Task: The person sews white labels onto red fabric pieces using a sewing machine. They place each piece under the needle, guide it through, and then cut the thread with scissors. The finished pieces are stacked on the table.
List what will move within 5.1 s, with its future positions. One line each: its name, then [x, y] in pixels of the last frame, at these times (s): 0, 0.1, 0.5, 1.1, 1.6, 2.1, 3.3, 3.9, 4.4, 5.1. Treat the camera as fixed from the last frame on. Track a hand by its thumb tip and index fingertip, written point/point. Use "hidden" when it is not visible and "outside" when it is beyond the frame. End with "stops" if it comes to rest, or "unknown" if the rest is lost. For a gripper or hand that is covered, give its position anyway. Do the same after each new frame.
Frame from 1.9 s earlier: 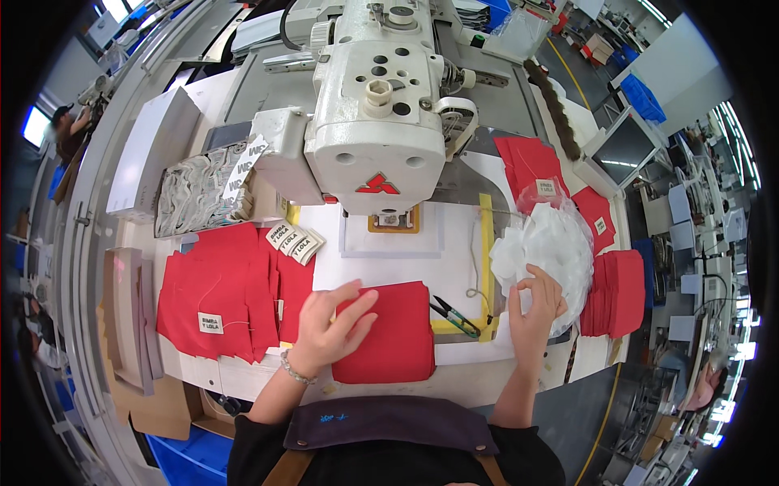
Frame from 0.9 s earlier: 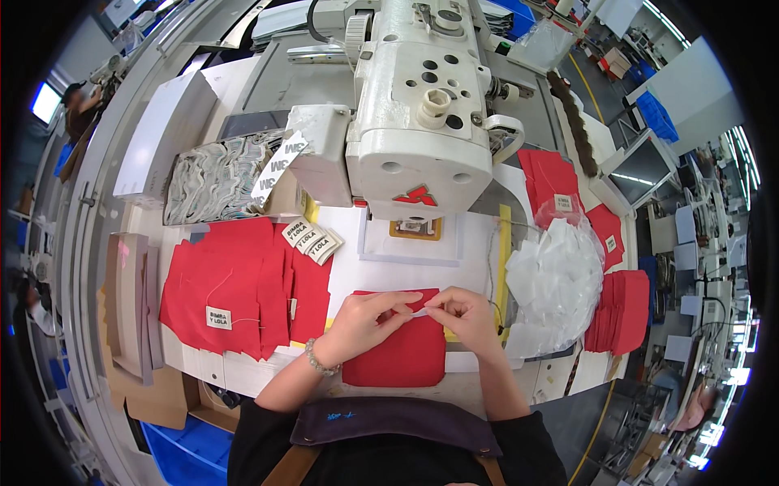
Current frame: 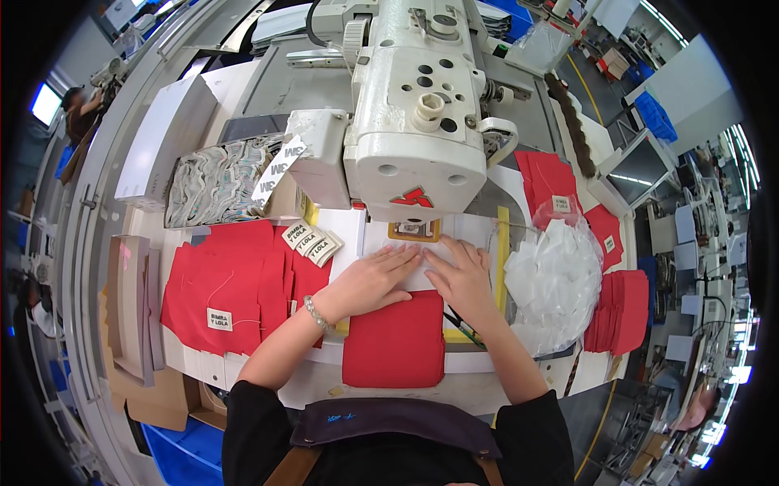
red fabric piece: [393, 340] [393, 340] [393, 340] [393, 340] [393, 340] [397, 337] [468, 295] [471, 270] [430, 244] [411, 238]
small translucent white backing piece: [421, 253] [420, 247] [414, 228] hidden hidden hidden hidden hidden hidden hidden
left hand: [408, 298]/[420, 255] [408, 295]/[416, 249] [405, 291]/[408, 248] [427, 280]/[424, 232] [436, 277]/[428, 229] [408, 319]/[412, 313] [442, 328]/[455, 306] [418, 295]/[431, 285] [387, 263]/[394, 252] [371, 264]/[368, 245]
right hand: [430, 275]/[429, 254] [428, 277]/[427, 249] [426, 268]/[423, 239] [427, 265]/[429, 248] [432, 269]/[434, 244] [465, 342]/[467, 329] [484, 307]/[492, 273] [478, 300]/[503, 256] [456, 272]/[468, 230] [449, 259]/[445, 238]

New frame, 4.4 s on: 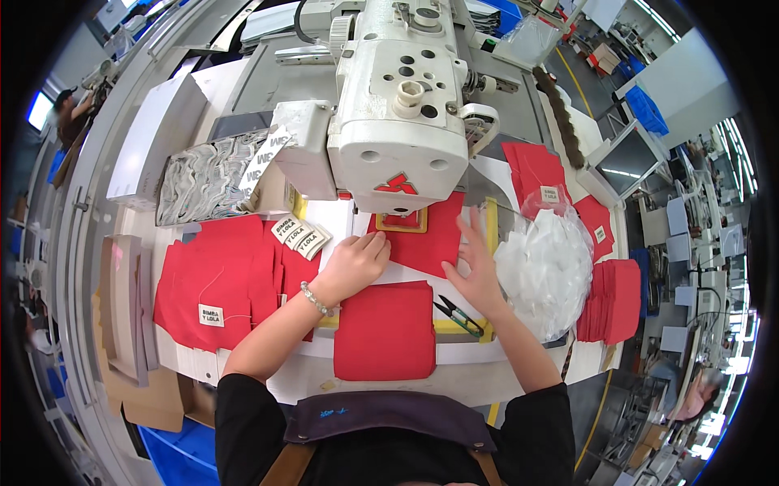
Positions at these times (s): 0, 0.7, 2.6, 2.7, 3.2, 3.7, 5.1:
red fabric piece: [417, 236] [395, 230] [391, 224] stops
white printed brand label: [310, 242] hidden hidden hidden hidden hidden [397, 232]
left hand: [375, 256]/[382, 244] [360, 257]/[356, 238] [357, 259]/[357, 241] [357, 260]/[357, 241] [354, 259]/[354, 247] [352, 259]/[353, 248] [392, 257]/[395, 251]
right hand: [444, 263]/[456, 220] [437, 251]/[433, 230] [439, 263]/[440, 241] [439, 263]/[440, 240] [439, 276]/[437, 252] [440, 274]/[436, 251] [412, 243]/[407, 233]

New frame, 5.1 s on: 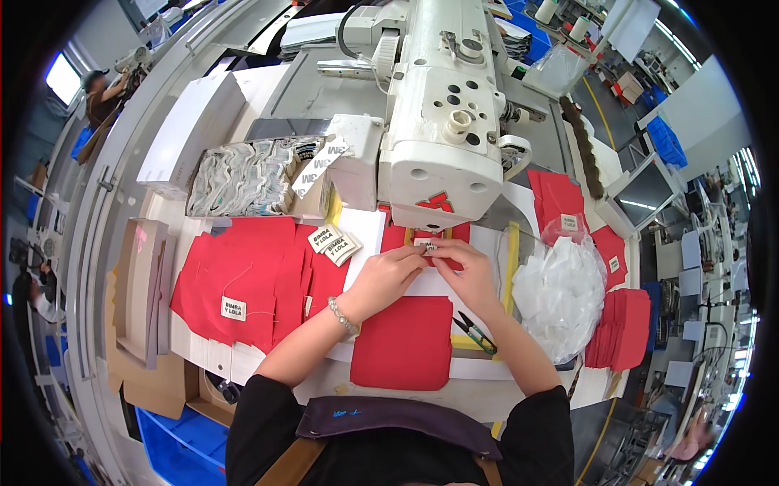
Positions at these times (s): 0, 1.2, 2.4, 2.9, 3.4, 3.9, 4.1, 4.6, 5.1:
left hand: [417, 271]/[420, 266] [427, 282]/[424, 244] [414, 259]/[402, 222] [407, 257]/[397, 225] [407, 257]/[398, 225] [403, 253]/[397, 231] [402, 253]/[395, 235] [397, 249]/[399, 225] [390, 233]/[391, 222]
right hand: [438, 259]/[434, 249] [438, 255]/[433, 243] [428, 261]/[421, 241] [432, 266]/[422, 243] [436, 264]/[424, 241] [441, 265]/[426, 245] [440, 265]/[425, 244] [438, 266]/[424, 246] [437, 250]/[423, 228]

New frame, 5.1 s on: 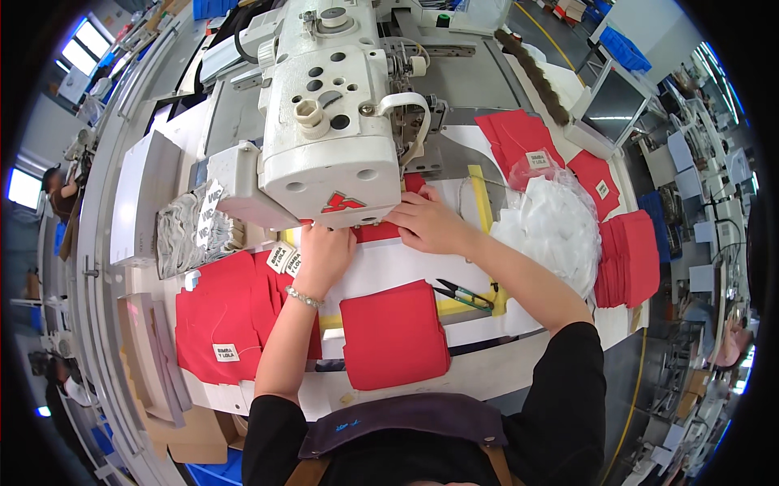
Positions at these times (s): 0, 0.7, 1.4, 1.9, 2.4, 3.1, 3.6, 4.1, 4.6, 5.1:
red fabric piece: [375, 224] [378, 223] [366, 233] [372, 234] [372, 234] [369, 237] [366, 239] [367, 239] [364, 228] [365, 225]
left hand: [349, 231]/[347, 219] [349, 234]/[349, 221] [347, 250]/[350, 231] [356, 244]/[368, 230] [354, 246]/[367, 235] [362, 242]/[373, 230] [354, 246]/[368, 233] [355, 244]/[369, 233] [335, 236]/[332, 233] [339, 236]/[355, 218]
right hand: [402, 232]/[381, 214] [415, 234]/[395, 220] [400, 251]/[383, 241] [399, 250]/[388, 239] [399, 251]/[391, 240] [398, 252]/[391, 240] [394, 252]/[388, 243] [395, 253]/[389, 245] [398, 244]/[396, 240] [396, 243]/[394, 235]

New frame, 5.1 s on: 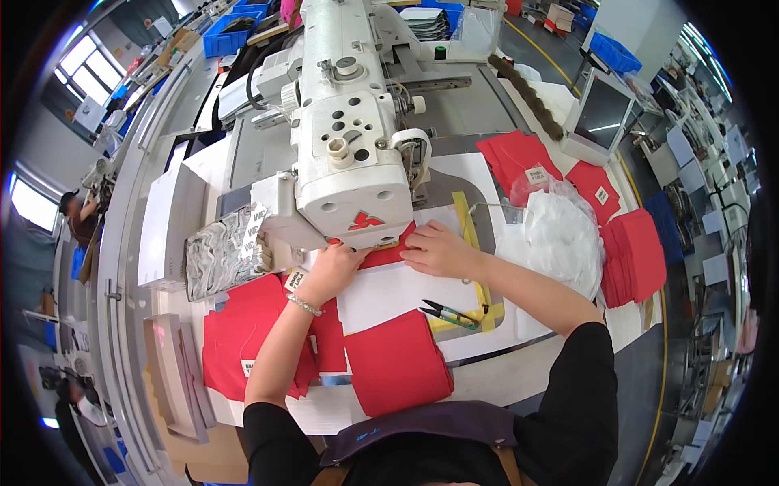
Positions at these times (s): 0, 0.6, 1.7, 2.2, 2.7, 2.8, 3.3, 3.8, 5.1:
red fabric piece: [382, 249] [399, 248] [408, 277] [409, 281] [409, 275] [403, 278] [418, 313] [402, 339] [304, 340]
white printed brand label: hidden [399, 243] [410, 286] [411, 288] [412, 284] [411, 285] [434, 326] [419, 340] [303, 340]
green and black thread snips: [450, 315] [450, 315] [450, 315] [468, 325] [470, 299] [457, 301] [471, 336] [432, 276] [441, 275]
left hand: [359, 260]/[373, 243] [354, 278]/[360, 251] [391, 326]/[398, 311] [391, 327]/[398, 311] [397, 320]/[401, 308] [402, 321]/[406, 311] [431, 360]/[439, 350] [433, 375]/[440, 365] [267, 358]/[276, 359]
right hand: [412, 264]/[409, 257] [445, 263]/[440, 260] [459, 311]/[455, 305] [481, 340]/[485, 325] [465, 308]/[472, 292] [452, 304]/[452, 285] [477, 334]/[467, 321] [440, 287]/[423, 260] [454, 280]/[447, 260]

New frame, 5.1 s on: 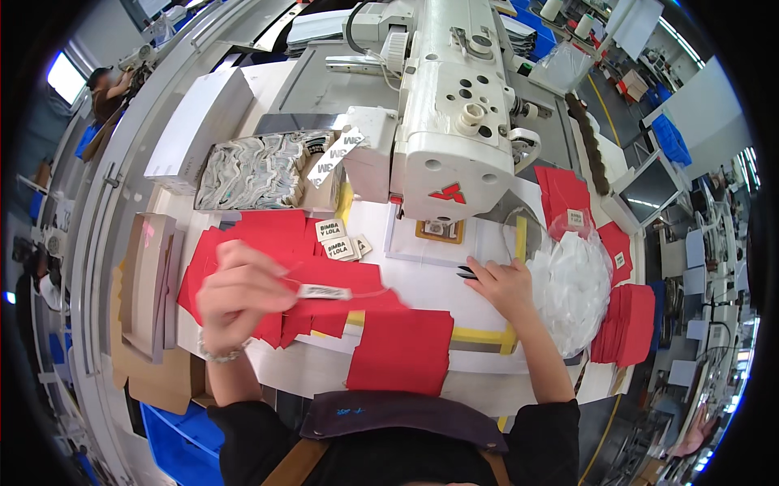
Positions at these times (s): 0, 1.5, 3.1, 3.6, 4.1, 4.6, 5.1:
red fabric piece: [319, 292] [240, 279] stops
white printed brand label: [324, 292] [229, 301] stops
green and black thread snips: [472, 273] [471, 299] stops
small translucent white backing piece: hidden hidden [452, 300] [448, 260] [435, 235] hidden hidden
left hand: [277, 300]/[290, 304] [361, 296]/[364, 286] [439, 310]/[453, 275] [430, 276]/[442, 267] [420, 275]/[428, 242] [441, 278]/[444, 241] [451, 273]/[446, 231]
right hand: [469, 282]/[472, 261] [530, 303]/[532, 301] [462, 311]/[468, 304] [457, 267]/[457, 261] [444, 277]/[447, 250] stops

